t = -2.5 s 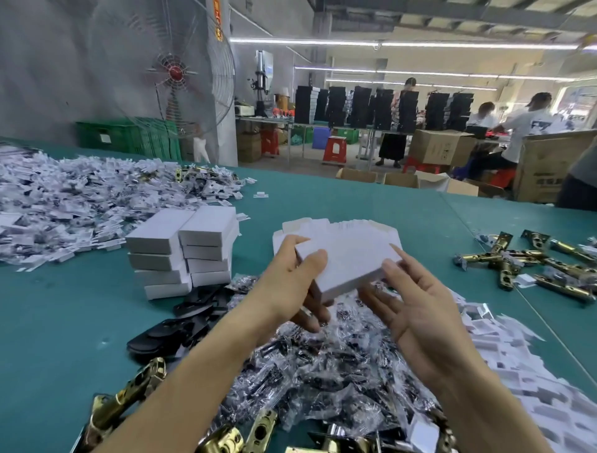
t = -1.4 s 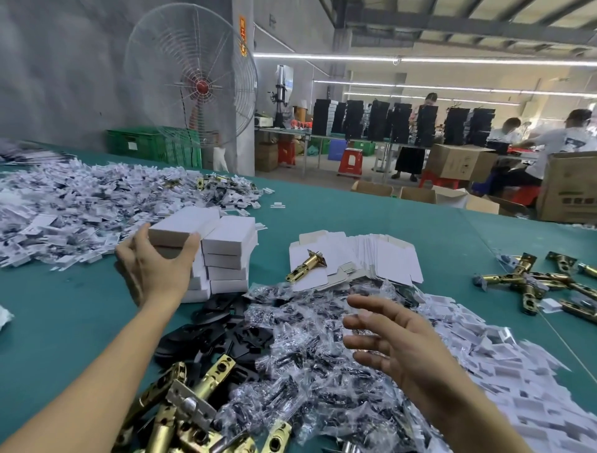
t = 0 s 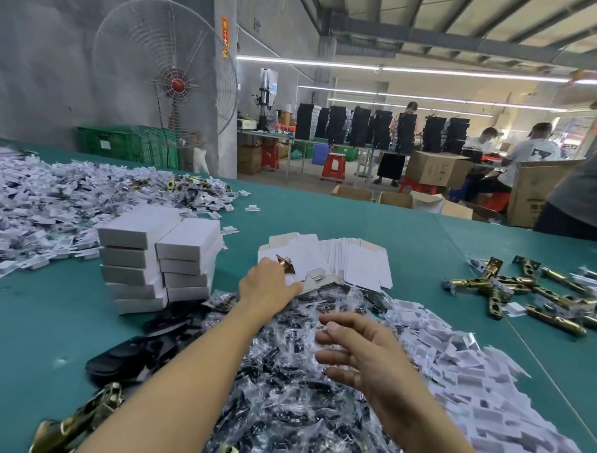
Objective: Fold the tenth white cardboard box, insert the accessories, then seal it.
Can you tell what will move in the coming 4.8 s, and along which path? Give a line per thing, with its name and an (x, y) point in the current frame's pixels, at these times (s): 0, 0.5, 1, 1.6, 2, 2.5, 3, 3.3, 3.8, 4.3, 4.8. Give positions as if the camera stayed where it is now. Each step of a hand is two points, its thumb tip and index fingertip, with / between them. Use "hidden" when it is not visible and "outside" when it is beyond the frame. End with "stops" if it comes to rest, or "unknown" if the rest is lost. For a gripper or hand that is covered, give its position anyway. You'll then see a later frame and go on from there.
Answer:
white folding cardboard box: (298, 255) (298, 255) (304, 254) (343, 252) (374, 278) (356, 360) (305, 304) (322, 299) (337, 316) (340, 335) (310, 297)
left hand: (301, 283)/(278, 284) (275, 277)/(281, 271) (294, 262)/(289, 270) (308, 239)/(300, 250) (324, 244)/(322, 252) (350, 344)/(315, 363) (360, 314)/(304, 221) (355, 334)/(313, 214) (351, 367)/(328, 237) (340, 373)/(352, 272) (334, 303)/(314, 260)
right hand: (325, 327)/(316, 322) (328, 325)/(320, 320) (329, 328)/(321, 322) (329, 328)/(321, 323) (452, 268)/(416, 268) (360, 313)/(353, 316) (302, 336)/(290, 297) (346, 283)/(330, 283) (367, 313)/(361, 318) (358, 319)/(377, 303) (313, 305)/(306, 295)

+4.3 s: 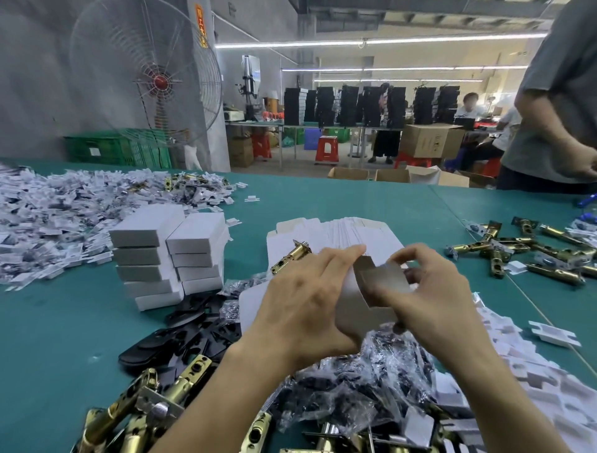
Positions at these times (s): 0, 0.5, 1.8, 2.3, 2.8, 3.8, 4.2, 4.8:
white folding cardboard box: (354, 299) (327, 266) (333, 278) (315, 262) (318, 260) (307, 253) (319, 257) (286, 243)
left hand: (357, 337)/(359, 244) (345, 274)/(322, 236) (342, 301)/(328, 241) (345, 282)/(312, 226) (341, 271)/(311, 223) (294, 206)/(341, 238) (356, 248)/(339, 236) (323, 240)/(285, 230)
right hand: (368, 287)/(385, 269) (326, 277)/(318, 269) (340, 267)/(353, 277) (325, 281)/(318, 245) (318, 281)/(318, 266) (330, 292)/(337, 239) unknown

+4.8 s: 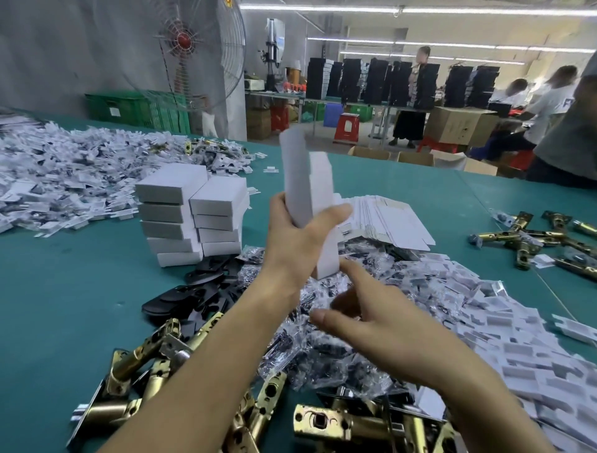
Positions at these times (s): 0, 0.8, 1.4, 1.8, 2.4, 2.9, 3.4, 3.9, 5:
white folding cardboard box: (313, 210) (304, 191) (342, 205) (399, 248) (407, 234) (389, 217) (384, 223) (399, 227) (351, 194)
brass door latch: (341, 425) (321, 428) (397, 296) (504, 194) (489, 194) (439, 195) (426, 204) hidden hidden
left hand: (356, 208)/(314, 196) (329, 205)/(320, 196) (355, 218)/(334, 217) (394, 270)/(386, 265) (400, 277)/(395, 266) (390, 260)/(382, 237) (398, 276)/(384, 241) (383, 260)/(383, 239) (373, 221)/(352, 201)
right hand: (302, 306)/(310, 271) outside/(308, 400) (372, 252)/(381, 276) (522, 174)/(533, 172) (450, 186)/(515, 160) (463, 188)/(424, 199) (429, 218)/(409, 192) (427, 204)/(432, 222) (458, 307)/(452, 300)

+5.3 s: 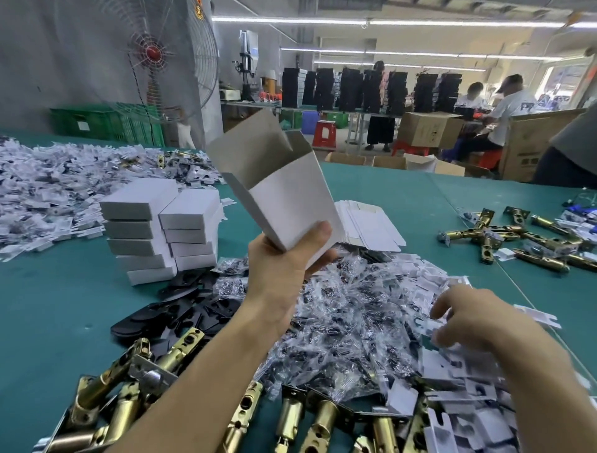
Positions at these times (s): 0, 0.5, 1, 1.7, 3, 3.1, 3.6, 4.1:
white folding cardboard box: (285, 196) (310, 212) (329, 226) (325, 229) (336, 230) (344, 234) (351, 239) (341, 231)
white plastic insert: hidden hidden (428, 313) (412, 294) (408, 236) (419, 217) (374, 223) hidden
left hand: (330, 232)/(325, 223) (343, 238)/(333, 229) (349, 247)/(341, 243) (344, 253)/(334, 242) (349, 268)/(339, 248) (349, 268)/(344, 258) (362, 265)/(356, 257) (347, 265)/(339, 250)
right hand: (438, 348)/(430, 322) (445, 346)/(423, 324) (427, 302)/(413, 298) (420, 285)/(414, 281) (415, 230)/(417, 211) (432, 206)/(445, 184) (382, 218)/(384, 196) (403, 211)/(402, 207)

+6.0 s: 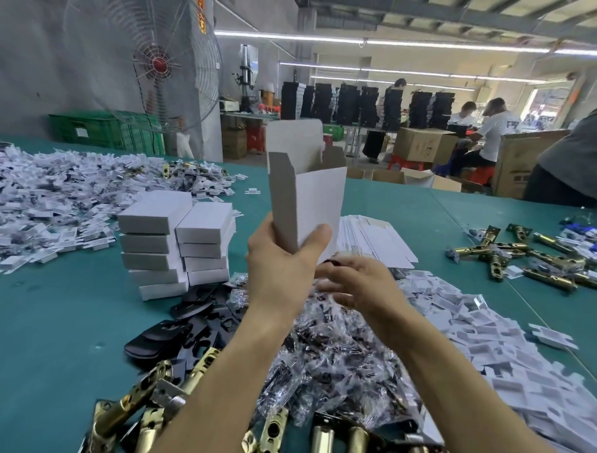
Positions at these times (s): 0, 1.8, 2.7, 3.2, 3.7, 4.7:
white folding cardboard box: (308, 196) hidden (380, 270) (363, 244) (350, 248) (388, 277)
black strike plate: (331, 263) hidden (403, 262) hidden hidden hidden
small clear bag of screws: hidden hidden hidden hidden (389, 340) (403, 262)

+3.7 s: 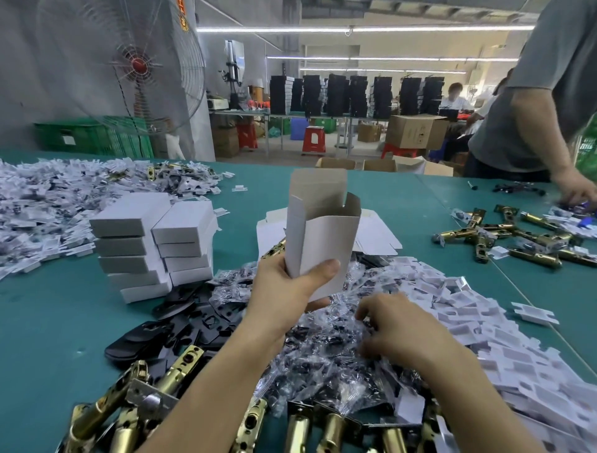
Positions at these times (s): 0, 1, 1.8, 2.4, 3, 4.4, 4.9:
white folding cardboard box: (322, 238) (360, 264) (348, 259) (339, 303) (341, 308) (340, 313) (343, 315)
small clear bag of screws: (369, 327) (367, 248) hidden hidden hidden hidden hidden
left hand: (337, 263)/(326, 256) (369, 312)/(360, 285) (363, 303)/(353, 277) (349, 300)/(314, 238) (340, 298)/(334, 282) (334, 306)/(315, 268) (335, 269)/(331, 268)
right hand: (360, 349)/(359, 324) (377, 244)/(359, 240) (389, 243)/(379, 211) (355, 290)/(348, 272) (358, 273)/(362, 278) (357, 278)/(354, 270) (369, 280)/(358, 273)

